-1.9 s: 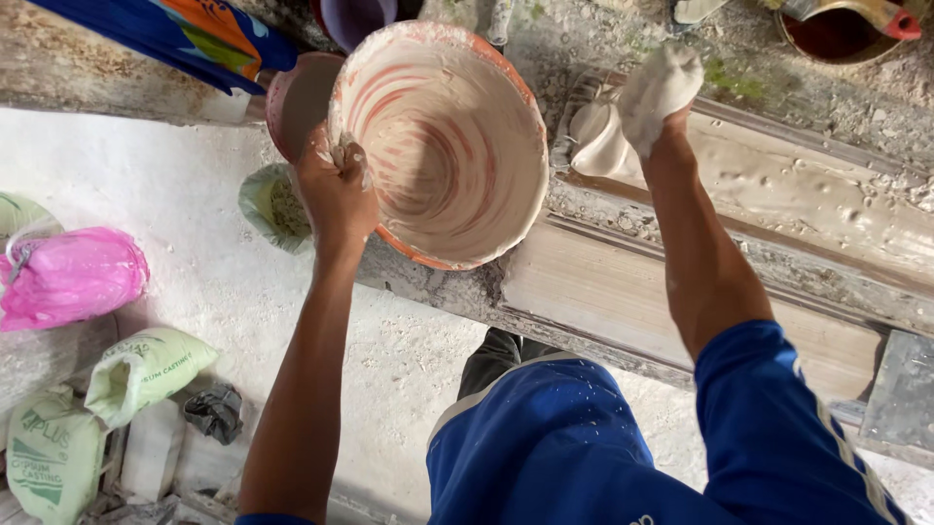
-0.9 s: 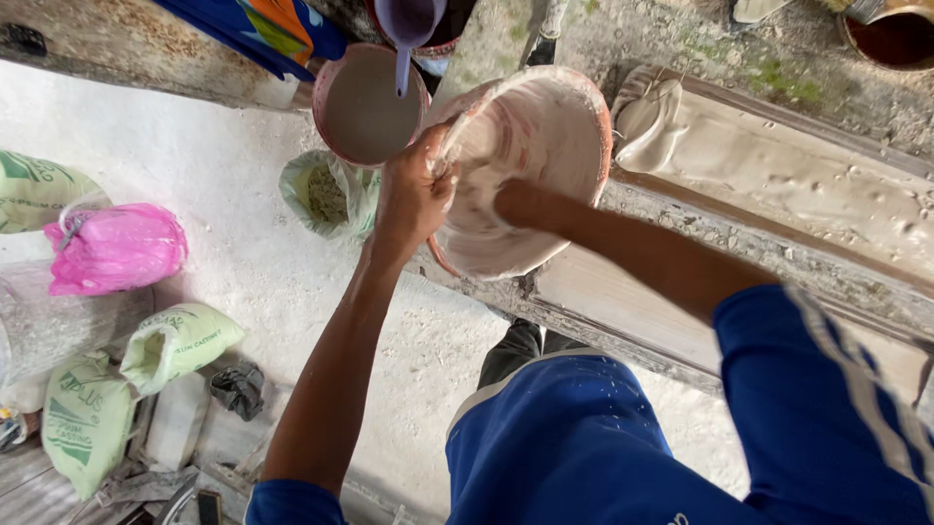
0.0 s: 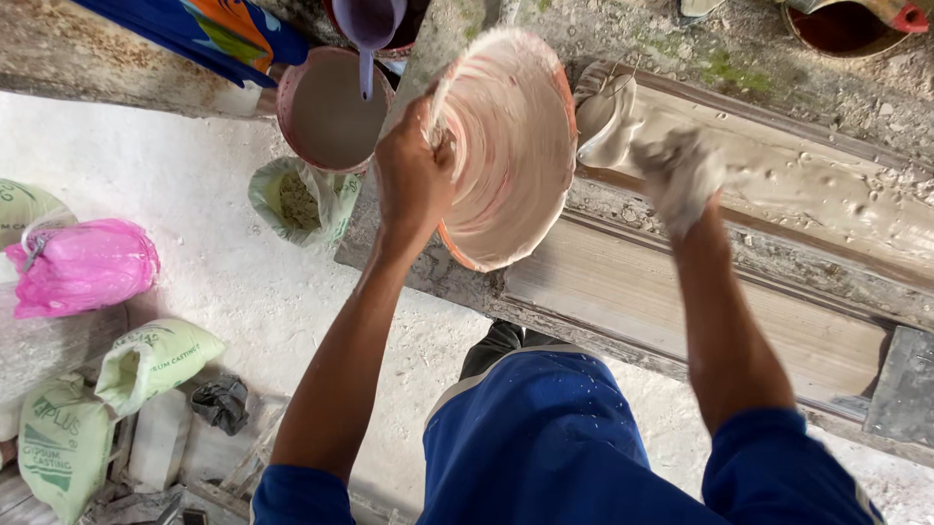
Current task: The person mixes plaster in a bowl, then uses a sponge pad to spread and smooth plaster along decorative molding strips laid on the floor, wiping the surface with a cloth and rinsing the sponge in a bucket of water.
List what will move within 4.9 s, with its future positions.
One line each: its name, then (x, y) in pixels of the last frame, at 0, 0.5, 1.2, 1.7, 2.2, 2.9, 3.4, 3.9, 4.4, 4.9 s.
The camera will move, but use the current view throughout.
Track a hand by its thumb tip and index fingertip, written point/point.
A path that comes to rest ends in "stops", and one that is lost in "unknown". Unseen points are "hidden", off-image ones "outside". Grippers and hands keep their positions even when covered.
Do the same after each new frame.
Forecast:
orange plastic plaster bucket: (501, 150) (487, 174) (423, 145) (436, 151) (376, 132) outside outside outside outside hidden
dark notched scraper plate: (905, 386) (905, 386) (905, 386) (905, 386) (905, 386) (905, 386) (905, 386) (905, 386) (867, 352) (813, 263)
left hand: (447, 141)/(437, 81) (466, 180)/(459, 128) (356, 159)/(330, 132) (377, 163)/(360, 147) (300, 175)/(301, 168) outside (537, 112)/(531, 99) (524, 240)/(522, 185) (830, 377)/(904, 323) (719, 269)/(725, 252)
right hand: (680, 132)/(678, 142) (513, 129)/(517, 128) (639, 117)/(638, 105) (551, 124)/(560, 144) (634, 161)/(623, 183) (686, 192)/(686, 212) (683, 228)/(672, 245) (866, 475)/(857, 464) outside (808, 254)/(768, 213)

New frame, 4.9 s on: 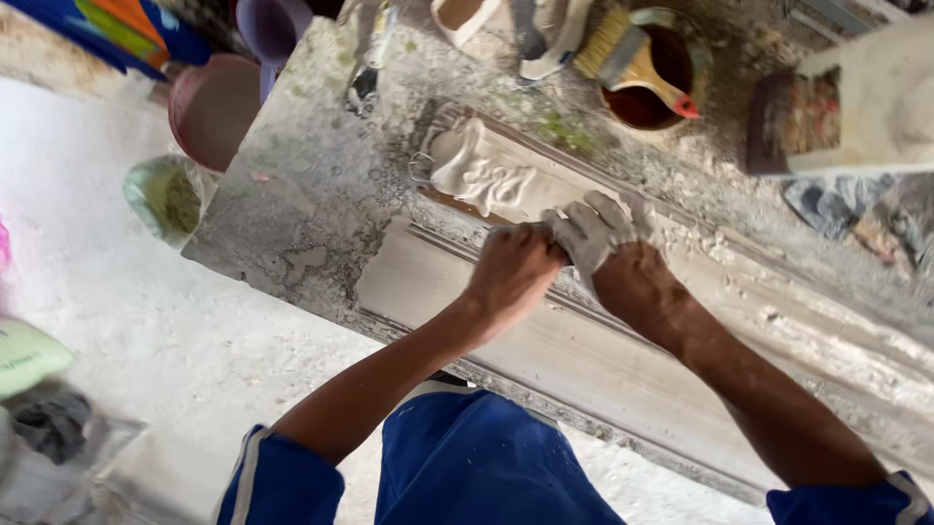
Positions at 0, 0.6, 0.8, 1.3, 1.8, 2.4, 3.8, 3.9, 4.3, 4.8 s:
dark notched scraper plate: (623, 277) (571, 181) (517, 172) (459, 168) (484, 176) (475, 180) (472, 171) (484, 164) (491, 176) (578, 214)
left hand: (537, 267)/(542, 252) (475, 118)/(472, 104) (436, 129)/(434, 112) (431, 130)/(428, 111) (432, 144)/(433, 122) (434, 142)/(426, 119) (507, 198)/(461, 139) (507, 199)/(471, 148) (504, 204)/(480, 163) (604, 251)/(578, 208)
right hand: (591, 255)/(558, 215) (595, 188)/(582, 161) (546, 158)/(512, 149) (485, 141)/(446, 149) (501, 155)/(475, 159) (497, 155)/(467, 159) (499, 149)/(476, 144) (507, 133)/(490, 115) (473, 199)/(469, 175) (553, 241)/(553, 212)

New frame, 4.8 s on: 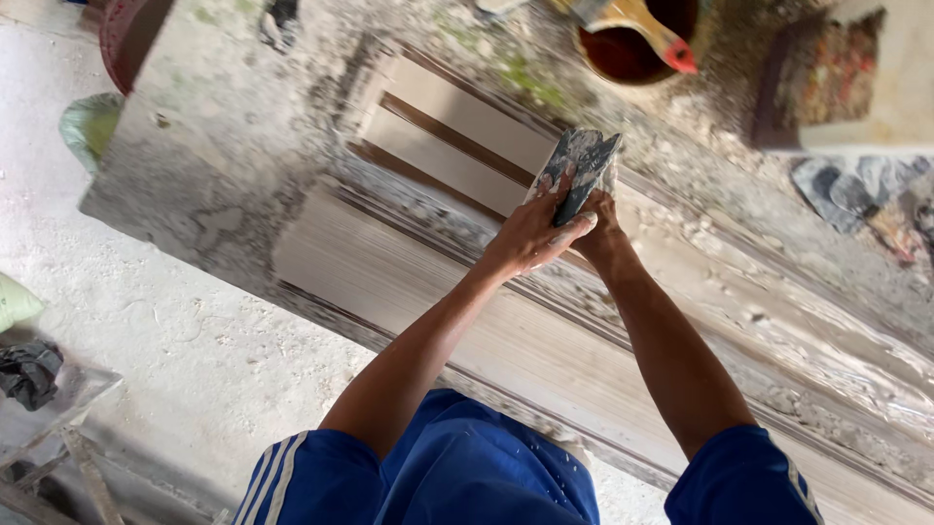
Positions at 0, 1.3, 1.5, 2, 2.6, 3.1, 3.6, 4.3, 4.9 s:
dark notched scraper plate: (574, 172) outside outside outside outside outside outside outside outside
left hand: (594, 220)/(570, 163) outside outside outside outside outside outside outside outside
right hand: (540, 204)/(542, 167) (916, 408)/outside outside outside outside outside outside outside outside

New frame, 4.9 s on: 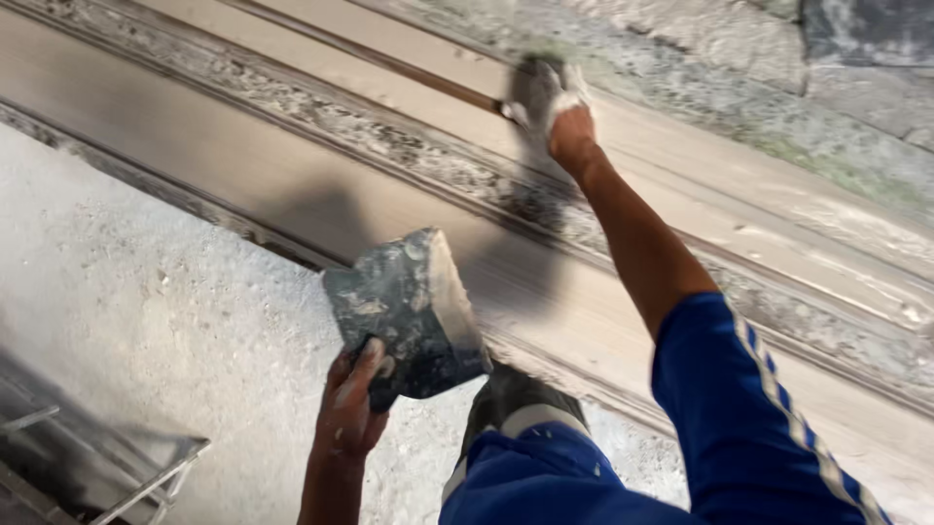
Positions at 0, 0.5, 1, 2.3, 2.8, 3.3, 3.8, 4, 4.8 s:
dark notched scraper plate: (407, 318) (154, 233) (59, 125) outside outside outside outside outside (480, 57)
left hand: (372, 347)/(380, 330) (103, 261)/(131, 245) (1, 140)/(33, 127) outside outside outside outside outside (482, 68)/(475, 88)
right hand: (518, 109)/(541, 50) outside (343, 49)/outside outside outside outside (170, 1)/outside (220, 27)/outside (461, 133)/(470, 84)

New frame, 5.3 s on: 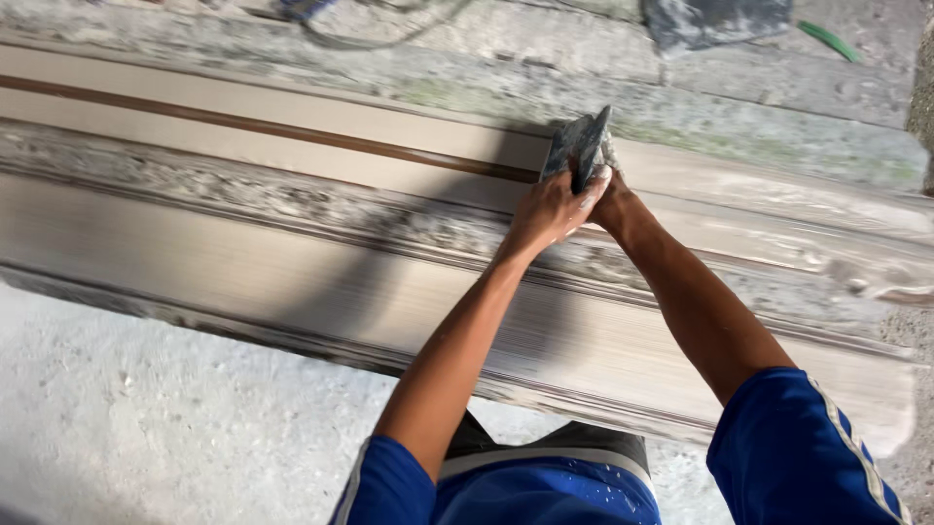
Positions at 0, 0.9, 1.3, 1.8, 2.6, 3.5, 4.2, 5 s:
dark notched scraper plate: (578, 150) (898, 257) outside outside (170, 323) outside outside outside
left hand: (614, 166)/(585, 179) outside/(928, 255) outside outside/(922, 262) (134, 361)/(156, 328) outside outside outside
right hand: (544, 182)/(549, 155) (841, 292)/(831, 288) (863, 298)/(852, 295) outside (359, 172)/(327, 139) (345, 202)/(317, 142) outside/(23, 68) (86, 79)/(75, 89)

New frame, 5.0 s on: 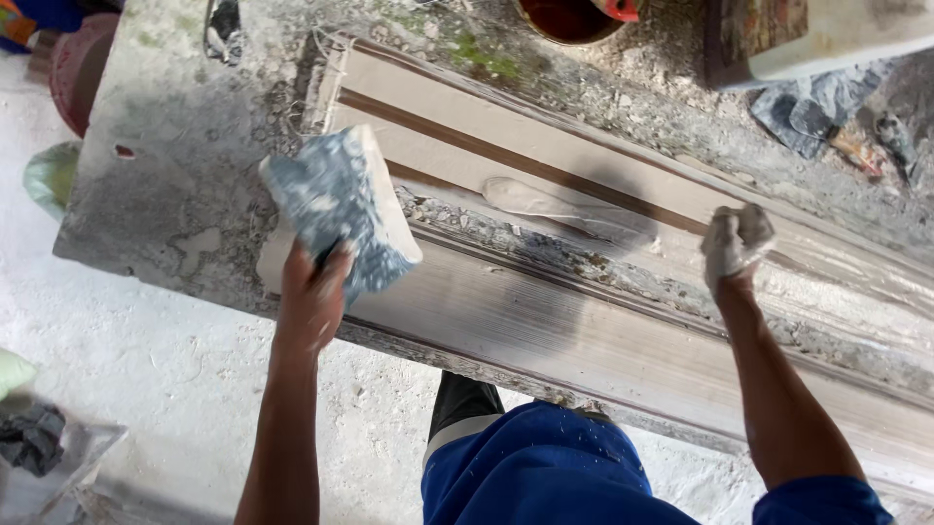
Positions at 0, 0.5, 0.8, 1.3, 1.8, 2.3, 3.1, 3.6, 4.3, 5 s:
dark notched scraper plate: (341, 211) (394, 91) (392, 86) (519, 136) (702, 209) (886, 268) outside outside outside outside
left hand: (345, 253)/(335, 220) (414, 135)/(387, 86) (421, 107)/(390, 87) (556, 165)/(509, 149) (774, 247)/(705, 220) outside/(911, 286) outside outside outside outside
right hand: (711, 211)/(721, 230) (394, 136)/(390, 76) (384, 135)/(380, 88) (494, 182)/(487, 142) (653, 238)/(648, 208) (819, 291)/(819, 258) outside outside outside outside

